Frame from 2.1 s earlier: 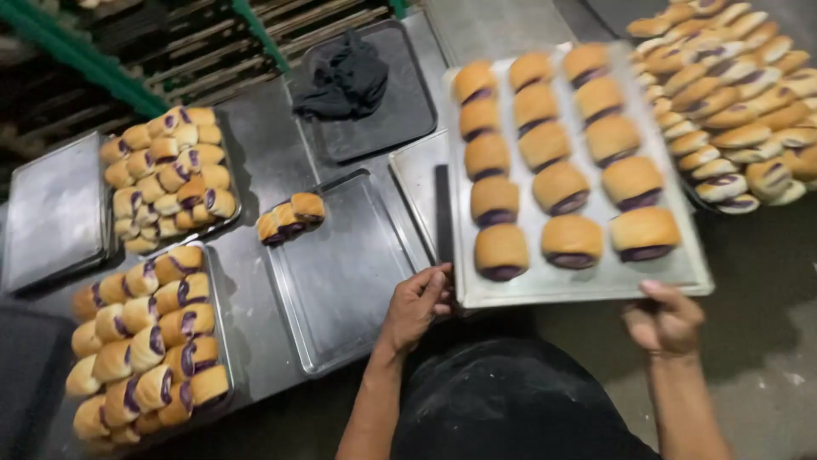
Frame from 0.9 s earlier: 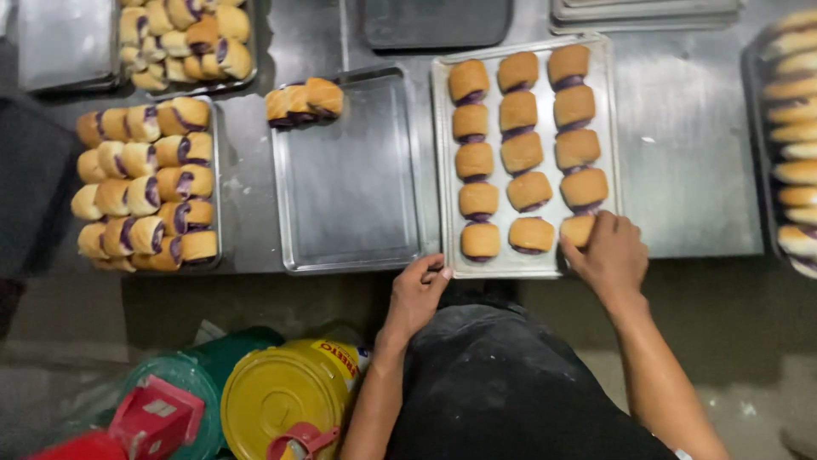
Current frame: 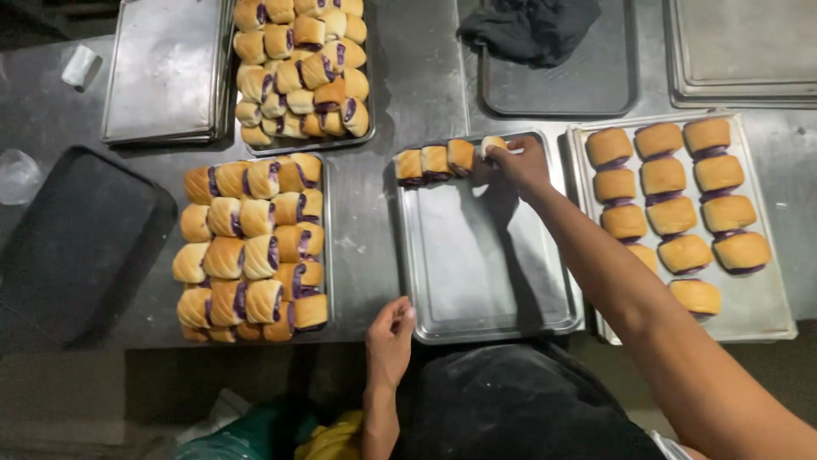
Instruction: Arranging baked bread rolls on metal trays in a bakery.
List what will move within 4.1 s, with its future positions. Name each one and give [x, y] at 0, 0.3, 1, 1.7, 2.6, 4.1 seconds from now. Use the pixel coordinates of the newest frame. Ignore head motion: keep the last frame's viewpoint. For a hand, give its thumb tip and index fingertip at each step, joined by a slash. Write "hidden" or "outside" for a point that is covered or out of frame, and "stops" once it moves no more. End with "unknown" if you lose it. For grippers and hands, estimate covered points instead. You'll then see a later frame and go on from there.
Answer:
purple-filled bread roll: [493, 151] [476, 147] [490, 148] stops
purple-filled bread roll: [706, 135] [706, 135] [706, 135] [696, 130] [516, 139] [513, 143]
left hand: [411, 310]/[406, 299] [364, 322]/[362, 313] [425, 302]/[420, 293] [465, 334]/[456, 324] [423, 345]/[418, 337] [433, 330]/[426, 322]
right hand: [490, 148]/[507, 146] [460, 166]/[494, 134] [633, 169]/[657, 146] [702, 124]/[723, 116] [512, 129]/[526, 143] [588, 160]/[593, 113]

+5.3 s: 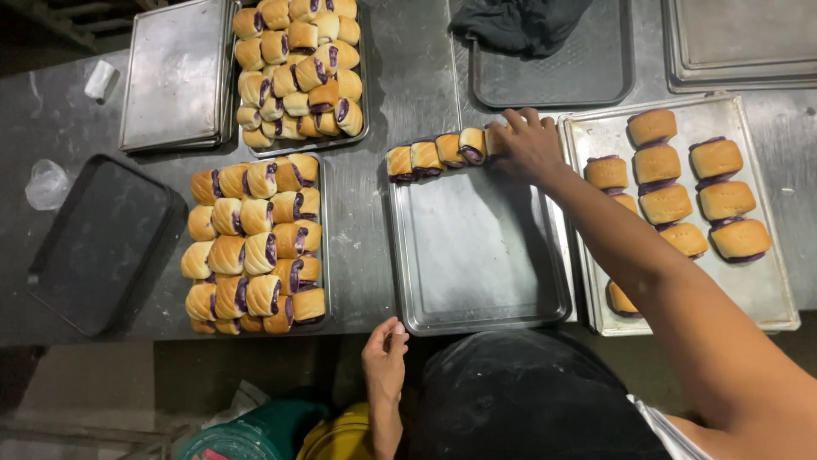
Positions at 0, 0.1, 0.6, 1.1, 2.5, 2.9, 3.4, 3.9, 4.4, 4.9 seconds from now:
purple-filled bread roll: [652, 126] [652, 126] [652, 126] [652, 126] [652, 126] [645, 122] [634, 115] [481, 189] [401, 185] [402, 192]
left hand: [400, 327]/[397, 319] [400, 325]/[397, 318] [396, 328]/[393, 320] [398, 322]/[396, 314] [409, 332]/[404, 325] [408, 323]/[400, 310] [418, 358]/[410, 350] [402, 312]/[395, 303] [329, 315]/[328, 308] [316, 310]/[318, 305]
right hand: [495, 168]/[490, 125] [487, 160]/[491, 118] [512, 161]/[509, 115] [484, 151]/[461, 128] [422, 196]/[395, 178] [628, 126]/[638, 100] [615, 139]/[637, 97] [475, 190]/[480, 185] [383, 189]/[412, 179] [387, 199]/[411, 180]

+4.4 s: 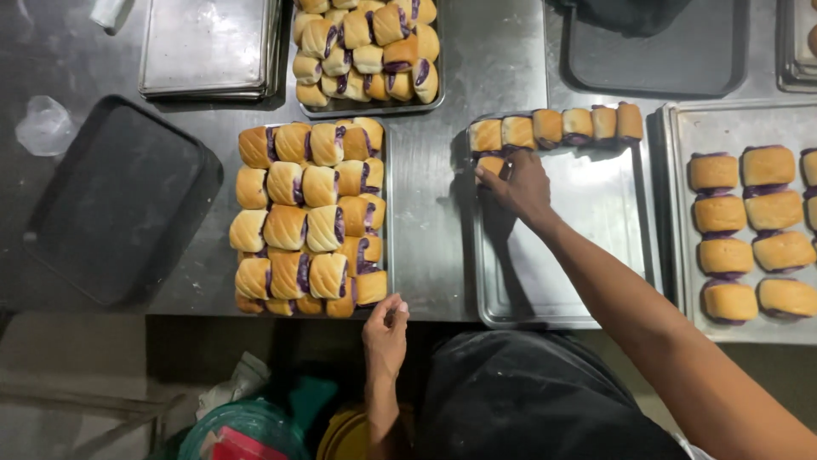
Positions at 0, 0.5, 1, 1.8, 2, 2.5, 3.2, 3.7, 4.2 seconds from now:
purple-filled bread roll: [712, 172] [712, 172] [723, 172] [576, 182] [525, 175] [519, 168] [537, 175] stops
purple-filled bread roll: [719, 213] [719, 213] [719, 213] [719, 213] [719, 213] [719, 213] [732, 219] [666, 185] [562, 169]
left hand: [405, 306]/[398, 297] [391, 299]/[388, 293] [442, 306]/[437, 295] [490, 316]/[480, 304] [459, 321]/[450, 309] [410, 323]/[405, 313] [467, 307]/[459, 297] [489, 309]/[480, 298] [430, 320]/[422, 310]
right hand: [479, 172]/[506, 163] [480, 183]/[506, 164] [703, 170]/[743, 155] [579, 188]/[585, 170] [522, 181]/[547, 158] [501, 187]/[533, 158] [712, 229]/[760, 208] [648, 192]/[660, 176] [543, 171]/[566, 160]

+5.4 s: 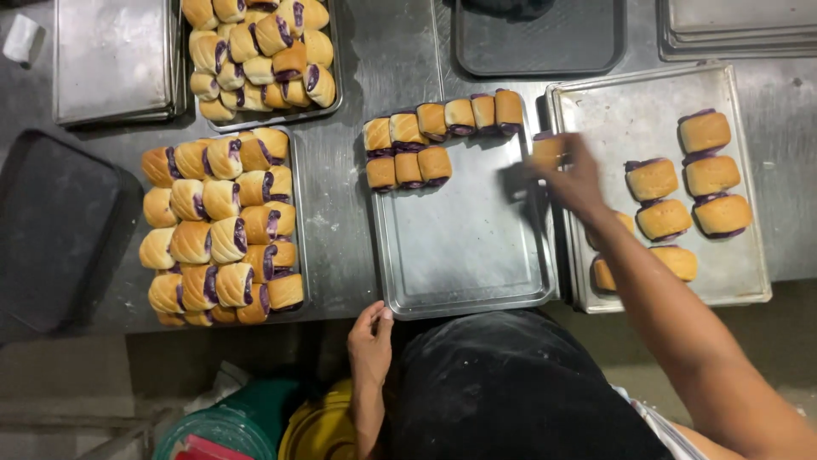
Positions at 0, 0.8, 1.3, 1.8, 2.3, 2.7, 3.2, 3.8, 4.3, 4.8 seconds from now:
purple-filled bread roll: [548, 152] [461, 158] stops
purple-filled bread roll: [651, 179] [651, 179] [577, 174] [500, 154] [486, 156] stops
purple-filled bread roll: [703, 132] [703, 132] [703, 132] [703, 132] [689, 130] [603, 140] [511, 155] stops
purple-filled bread roll: [711, 175] [711, 175] [711, 175] [711, 175] [711, 175] [711, 175] [711, 175] [711, 175] [691, 171] [432, 212]
left hand: [389, 311]/[382, 302] [364, 315]/[361, 305] [392, 293]/[388, 283] [360, 311]/[356, 302] [372, 311]/[366, 302] [399, 292]/[393, 283] [362, 318]/[357, 308] [366, 311]/[363, 299] [388, 298]/[384, 287] [354, 294]/[352, 284]
right hand: [529, 163]/[549, 142] [572, 164]/[602, 148] [562, 186]/[602, 150] [495, 156]/[517, 150] [660, 129]/[719, 104] [581, 151]/[622, 120] [500, 168]/[525, 143] [649, 168]/[687, 153] [672, 183]/[710, 162] [423, 224]/[442, 200]

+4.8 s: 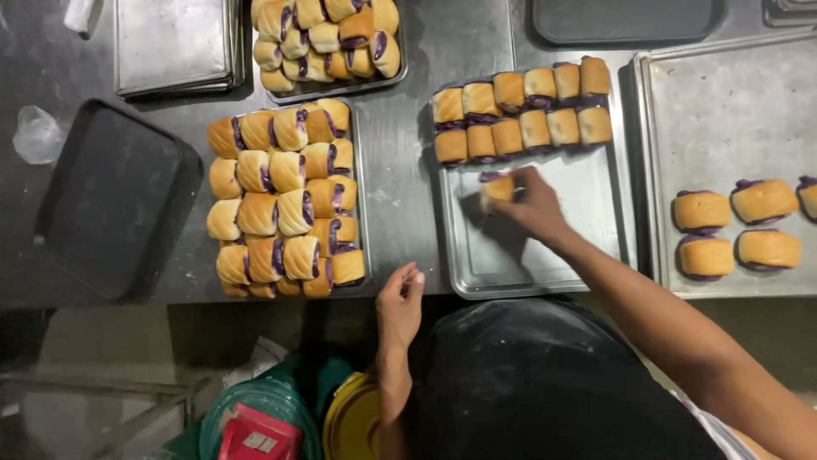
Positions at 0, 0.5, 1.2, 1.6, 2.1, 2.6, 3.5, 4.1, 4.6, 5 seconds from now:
purple-filled bread roll: [498, 189] [461, 185] [458, 189] [459, 192] [461, 197] [461, 191] stops
purple-filled bread roll: [701, 211] [701, 211] [701, 211] [701, 211] [706, 209] [530, 191] [497, 185] stops
purple-filled bread roll: [706, 257] [706, 257] [706, 257] [706, 257] [706, 257] [706, 257] [706, 257] [610, 211] [528, 179] [530, 181]
left hand: [419, 275]/[413, 264] [364, 289]/[360, 281] [390, 288]/[387, 278] [418, 261]/[404, 247] [477, 210]/[444, 185] [475, 205]/[445, 179] [446, 248]/[421, 226] [447, 254]/[428, 235] [392, 294]/[377, 284] [416, 275]/[402, 264]
right hand: [490, 202]/[510, 176] [455, 196]/[486, 169] [454, 197]/[476, 179] [641, 208]/[663, 191] [684, 215]/[726, 208] [516, 203]/[535, 180] [598, 216]/[622, 192] [594, 215]/[627, 195] [511, 184]/[547, 175] [708, 225]/[768, 212]

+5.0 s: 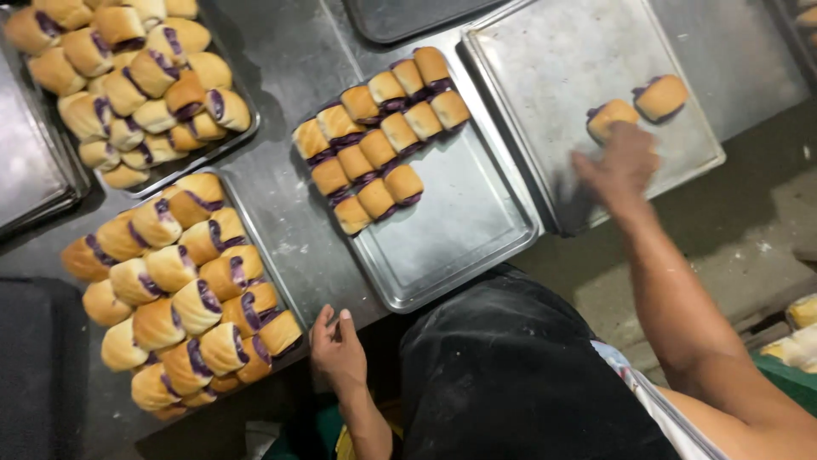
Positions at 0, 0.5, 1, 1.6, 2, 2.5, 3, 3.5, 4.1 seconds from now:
purple-filled bread roll: [642, 158] [487, 178] [426, 166] [422, 172] stops
purple-filled bread roll: [611, 119] [611, 119] [611, 119] [588, 131] [449, 157] stops
purple-filled bread roll: [660, 98] [660, 98] [660, 98] [660, 98] [660, 98] [644, 93] [474, 145] [468, 150] [466, 144]
left hand: [345, 313]/[330, 308] [363, 294]/[349, 287] [332, 332]/[321, 327] [352, 306]/[341, 299] [355, 307]/[344, 300] [354, 313]/[343, 307] [374, 295]/[361, 288] [370, 317]/[356, 311] [449, 236]/[436, 226]
right hand: [573, 157]/[612, 128] [475, 192]/[503, 149] [424, 171]/[449, 148] [571, 149]/[605, 115] [440, 166]/[462, 140] [629, 110]/[673, 59] [465, 155]/[488, 123] [468, 163]/[485, 140] [568, 209]/[567, 189]

